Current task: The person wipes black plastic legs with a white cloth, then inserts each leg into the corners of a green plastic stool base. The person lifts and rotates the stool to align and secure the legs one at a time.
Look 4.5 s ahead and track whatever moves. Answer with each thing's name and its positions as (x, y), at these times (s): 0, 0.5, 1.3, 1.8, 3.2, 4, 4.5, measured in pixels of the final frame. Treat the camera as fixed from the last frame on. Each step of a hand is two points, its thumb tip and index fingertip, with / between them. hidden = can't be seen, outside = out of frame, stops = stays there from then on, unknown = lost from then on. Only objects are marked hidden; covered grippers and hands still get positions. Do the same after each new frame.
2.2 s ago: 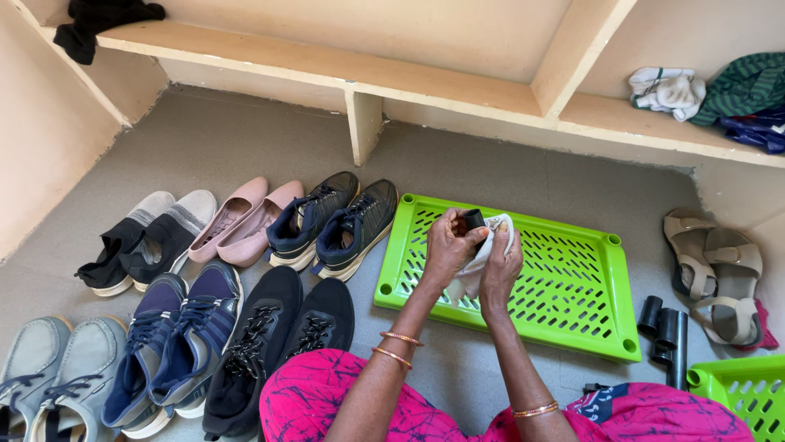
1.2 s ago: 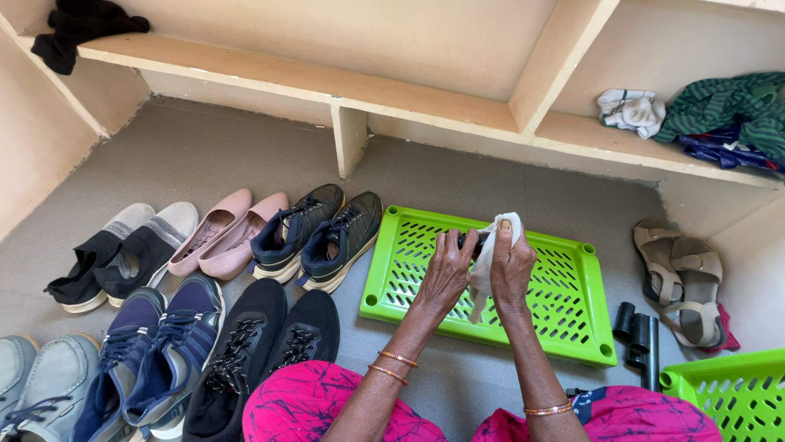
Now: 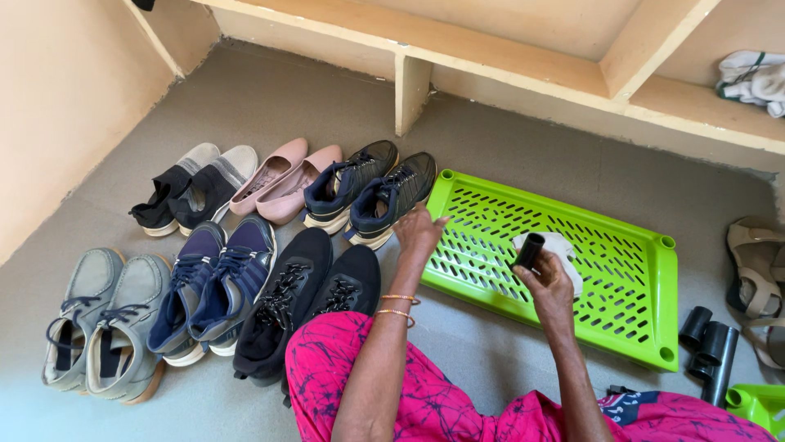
green plastic stool base: (549, 265) (553, 263) (567, 263) (582, 278) (634, 286) (562, 211) (539, 181)
black plastic leg: (529, 252) (476, 301) (464, 318) (486, 314) (570, 300) (445, 255) (443, 249)
left hand: (449, 219)/(421, 209) (446, 237)/(418, 235) (471, 231)/(439, 215) (493, 218)/(484, 242) (460, 295)/(471, 247) (472, 217)/(481, 192) (474, 196)/(484, 175)
right hand: (517, 269)/(530, 249) (469, 320)/(477, 297) (459, 334)/(469, 311) (482, 328)/(493, 306) (571, 312)/(570, 290) (444, 259)/(450, 260) (442, 252)/(446, 251)

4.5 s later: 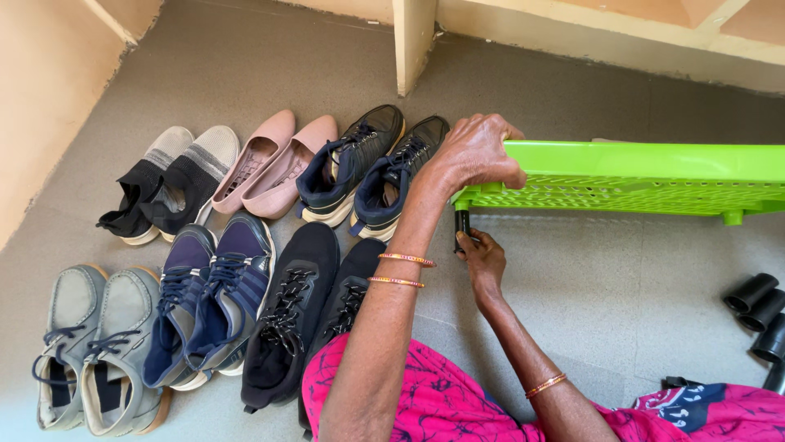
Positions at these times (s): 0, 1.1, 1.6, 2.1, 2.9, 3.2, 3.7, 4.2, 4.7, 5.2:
green plastic stool base: (626, 176) (669, 175) (649, 167) (656, 174) (658, 178) (662, 182) (665, 187) (665, 189) (665, 186) (687, 191)
black plastic leg: (462, 228) (492, 267) (484, 276) (491, 279) (484, 271) (486, 267) (485, 263) (483, 265) (485, 269) (486, 255)
left hand: (510, 181)/(520, 148) (515, 172)/(512, 146) (503, 173)/(488, 168) (527, 178)/(514, 177) (530, 184)/(518, 182) (533, 182)/(524, 190) (530, 184)/(521, 194) (529, 182)/(518, 193) (526, 182)/(516, 196) (553, 188)/(534, 154)
right hand: (462, 233)/(465, 230) (489, 263)/(494, 259) (479, 285)/(489, 264) (482, 285)/(499, 268) (468, 281)/(485, 295) (472, 279)/(481, 286) (473, 271)/(475, 280) (467, 270)/(478, 279) (467, 275)/(477, 277) (474, 259)/(485, 262)

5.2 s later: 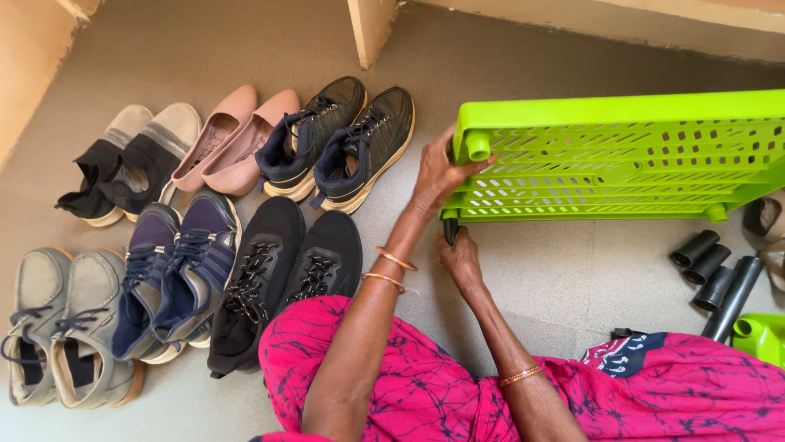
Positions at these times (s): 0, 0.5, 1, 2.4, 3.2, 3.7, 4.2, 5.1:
green plastic stool base: (616, 156) (627, 166) (632, 175) (695, 151) (670, 196) (644, 173) (700, 178) outside
black plastic leg: (450, 231) (447, 224) hidden (466, 236) (434, 191) (418, 169) (483, 136) outside
left hand: (497, 159)/(481, 127) (489, 200)/(489, 103) (504, 135)/(504, 132) (486, 145)/(497, 131) (489, 129)/(478, 86) (371, 107)/(430, 96) (523, 125)/(524, 87) outside
right hand: (439, 235)/(450, 238) (438, 230)/(452, 226) (433, 239)/(449, 236) (549, 223)/(533, 216) (708, 185)/(708, 183) outside/(781, 195) outside/(669, 221) outside

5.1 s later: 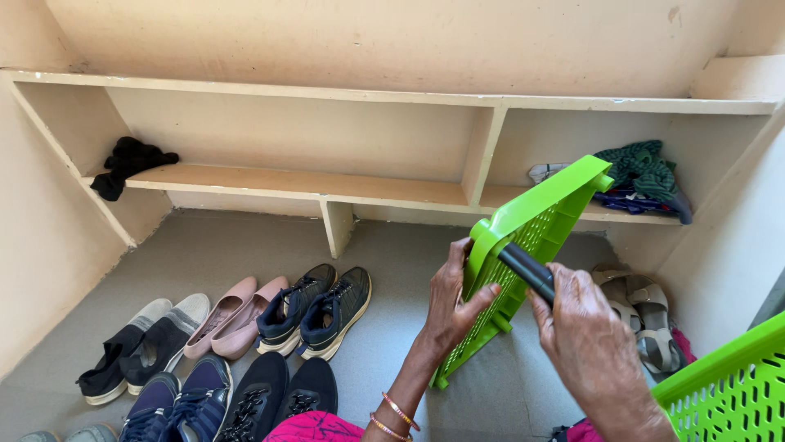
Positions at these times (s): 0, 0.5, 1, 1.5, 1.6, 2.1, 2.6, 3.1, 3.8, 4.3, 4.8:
green plastic stool base: (515, 258) (543, 240) (554, 239) (548, 237) (548, 235) (551, 255) (552, 262) (557, 262) (556, 258) (521, 265) (508, 264)
black plastic leg: (527, 270) (533, 277) (545, 287) (527, 284) (528, 285) (532, 296) (529, 301) (535, 306) (527, 303) (496, 298) (447, 289)
left hand: (496, 275)/(476, 243) (483, 232)/(507, 228) (493, 238)/(517, 235) (484, 239)/(509, 236) (484, 238)/(510, 235) (489, 243)/(515, 240) (491, 245)/(517, 243) (492, 247)/(519, 245) (486, 245)/(514, 243) (452, 235)/(477, 233) (424, 219)/(446, 224)
right hand: (531, 298)/(554, 269) (534, 296)/(564, 283) (533, 298)/(565, 323) (524, 302)/(557, 291) (527, 303)/(558, 292) (510, 297)/(533, 326) (517, 313)/(549, 301) (509, 323)/(528, 334) (506, 322)/(529, 328) (586, 261)/(572, 268) (543, 259)/(546, 228)

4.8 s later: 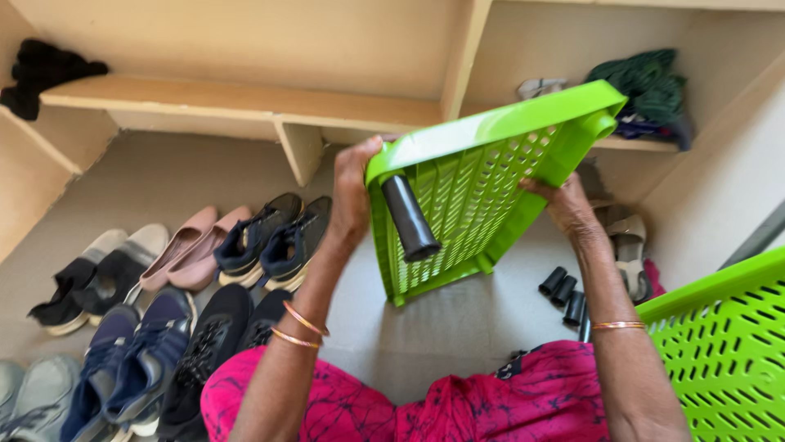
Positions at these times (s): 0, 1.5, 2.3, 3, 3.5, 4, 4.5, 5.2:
green plastic stool base: (478, 190) (430, 202) (433, 237) (423, 242) (411, 238) (426, 238) stops
white cloth: hidden hidden (450, 314) (464, 324) (506, 307) (609, 288) (612, 280) (581, 265)
black plastic leg: hidden (548, 268) (548, 268) (548, 268) (548, 268) (548, 268) (553, 262) (529, 257)
left hand: (374, 135)/(405, 143) (353, 240)/(345, 227) (347, 267)/(345, 253) (352, 281)/(353, 265) (350, 272)/(350, 277) (510, 264)/(504, 251) (545, 278)/(546, 258) (528, 266)/(515, 250)
right hand: (521, 185)/(529, 149) (441, 246)/(445, 228) (456, 325)/(458, 300) (469, 308)/(462, 310) (519, 299)/(508, 299) (611, 289)/(617, 292) (620, 282)/(615, 283) (590, 270)/(583, 270)

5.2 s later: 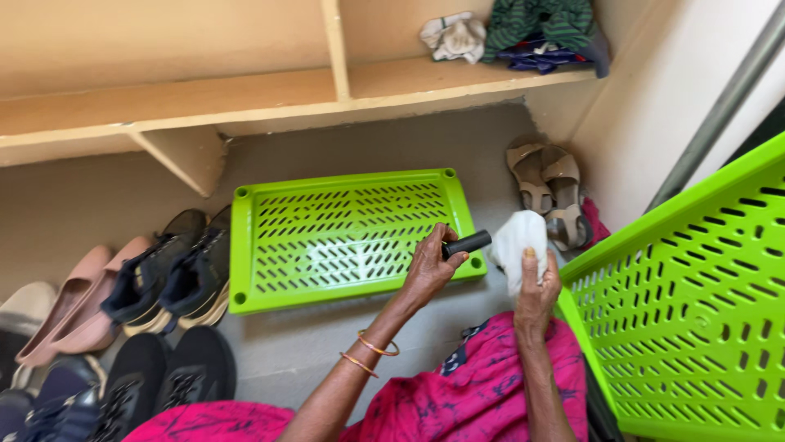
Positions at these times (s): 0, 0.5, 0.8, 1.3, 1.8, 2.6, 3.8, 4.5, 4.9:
white cloth: (520, 246) (377, 240) (379, 230) (396, 228) (374, 232) (372, 234) (388, 248) (368, 250) (336, 225)
black plastic leg: (466, 244) (356, 258) (351, 256) (340, 226) (358, 235) (335, 219) (299, 227) (315, 223) (314, 230)
left hand: (467, 254)/(451, 239) (377, 263)/(367, 249) (366, 262)/(358, 247) (337, 235)/(340, 229) (343, 230)/(358, 242) (330, 226)/(347, 232) (303, 228)/(290, 219) (315, 225)/(304, 220) (326, 231)/(319, 223)
right hand: (530, 251)/(524, 250) (367, 242)/(381, 233) (378, 219)/(387, 219) (422, 207)/(403, 199) (378, 220)/(365, 227) (397, 208)/(370, 211) (375, 232)/(393, 227) (362, 245)/(367, 226) (328, 213)/(339, 207)

